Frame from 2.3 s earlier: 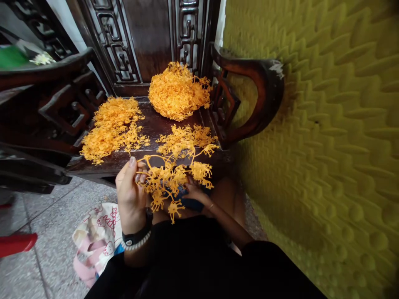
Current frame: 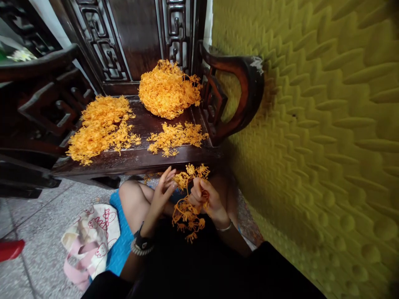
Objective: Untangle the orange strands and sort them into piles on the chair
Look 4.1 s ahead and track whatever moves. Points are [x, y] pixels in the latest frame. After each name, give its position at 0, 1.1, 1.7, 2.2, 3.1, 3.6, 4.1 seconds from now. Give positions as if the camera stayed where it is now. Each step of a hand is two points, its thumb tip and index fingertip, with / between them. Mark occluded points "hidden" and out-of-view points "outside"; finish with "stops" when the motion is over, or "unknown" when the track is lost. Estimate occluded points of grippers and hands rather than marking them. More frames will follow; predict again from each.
tangled orange sprig bunch: [189, 202] [185, 195] [188, 218] [205, 191] [203, 200] [206, 201] [197, 202]
left hand: [175, 182]/[172, 167] [178, 187]/[179, 197] [170, 181]/[165, 201] [173, 190]/[179, 179] [189, 197]/[185, 207] [176, 181]/[178, 192] [187, 185]/[183, 189]
right hand: [202, 180]/[201, 195] [178, 185]/[181, 189] [194, 181]/[199, 192] [190, 184]/[196, 192] [188, 190]/[193, 200] [191, 185]/[198, 197] [175, 200]/[188, 209]

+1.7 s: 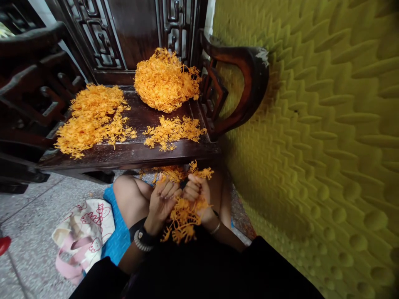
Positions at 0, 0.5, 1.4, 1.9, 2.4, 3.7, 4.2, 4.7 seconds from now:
tangled orange sprig bunch: [186, 212] [203, 186] [201, 195] [204, 195] [195, 196] [192, 198] [203, 199] [203, 209]
left hand: [168, 175]/[163, 196] [171, 184]/[177, 174] [188, 191]/[183, 201] [174, 176]/[176, 187] [185, 180]/[181, 183] [133, 157]/[134, 163] [159, 156]/[159, 154] [130, 145]/[133, 152]
right hand: [193, 176]/[197, 187] [189, 178]/[195, 186] [187, 184]/[192, 194] [190, 180]/[196, 192] [173, 194]/[186, 203] [182, 215]/[193, 227] [187, 213]/[202, 223] [192, 224]/[200, 237]

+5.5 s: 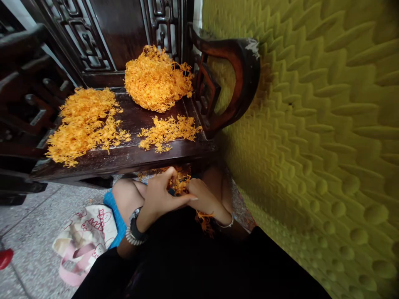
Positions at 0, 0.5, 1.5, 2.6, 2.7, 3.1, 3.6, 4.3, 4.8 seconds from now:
tangled orange sprig bunch: [190, 198] [208, 207] [218, 198] [215, 200] [216, 201] [215, 201] [216, 205] [213, 199] [206, 198]
left hand: [192, 190]/[174, 188] [106, 162]/[116, 159] [165, 127]/[164, 120] unknown
right hand: [178, 191]/[183, 198] [189, 191]/[195, 201] [208, 168]/[211, 182] [210, 170]/[212, 183] [207, 170]/[209, 183] [207, 171]/[208, 184] [206, 173]/[209, 187] [206, 171]/[208, 185] [186, 175]/[194, 185]

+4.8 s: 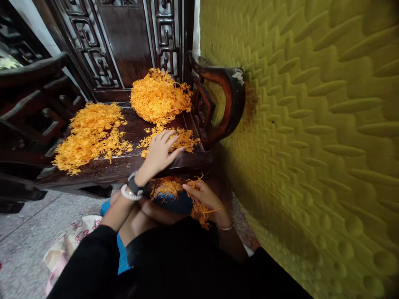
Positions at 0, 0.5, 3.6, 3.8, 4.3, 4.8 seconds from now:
tangled orange sprig bunch: [201, 209] [197, 212] [198, 216] [198, 212] [201, 219] [199, 216]
small pile of orange pieces: [171, 140] [171, 140] [179, 141] [179, 141] [181, 140] [133, 137]
left hand: [182, 149]/[181, 136] [171, 152]/[172, 139] unknown
right hand: [182, 185]/[190, 196] [179, 188]/[186, 200] [188, 189]/[193, 202] [189, 186]/[193, 199] [191, 192]/[194, 205] [188, 189]/[192, 202]

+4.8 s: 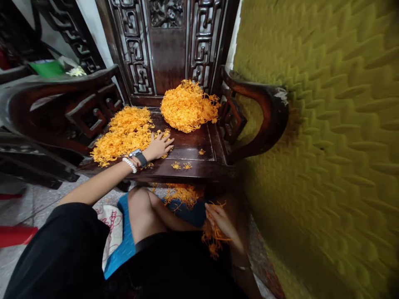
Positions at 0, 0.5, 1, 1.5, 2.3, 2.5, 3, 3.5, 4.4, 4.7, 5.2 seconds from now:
tangled orange sprig bunch: [214, 234] [212, 235] [214, 233] [213, 234] [214, 235] [208, 231] [201, 227] [198, 197] [192, 219] [158, 223] [174, 208]
left hand: [172, 146]/[174, 139] [165, 136]/[161, 133] [156, 136]/[153, 133] [180, 143]/[178, 134] [163, 154]/[166, 148] [145, 150]/[149, 145] [164, 164]/[164, 153] [205, 211]/[197, 180] [184, 200]/[183, 206] [140, 196]/[143, 201] [156, 191]/[160, 195]
right hand: [206, 203]/[207, 218] [206, 203]/[209, 218] [209, 203]/[211, 217] [206, 204]/[208, 218] [206, 204]/[210, 216] [198, 202]/[202, 215] [196, 190]/[197, 205] [210, 181]/[196, 182] [202, 184]/[202, 201] [300, 192]/[266, 200] [189, 196]/[181, 190]

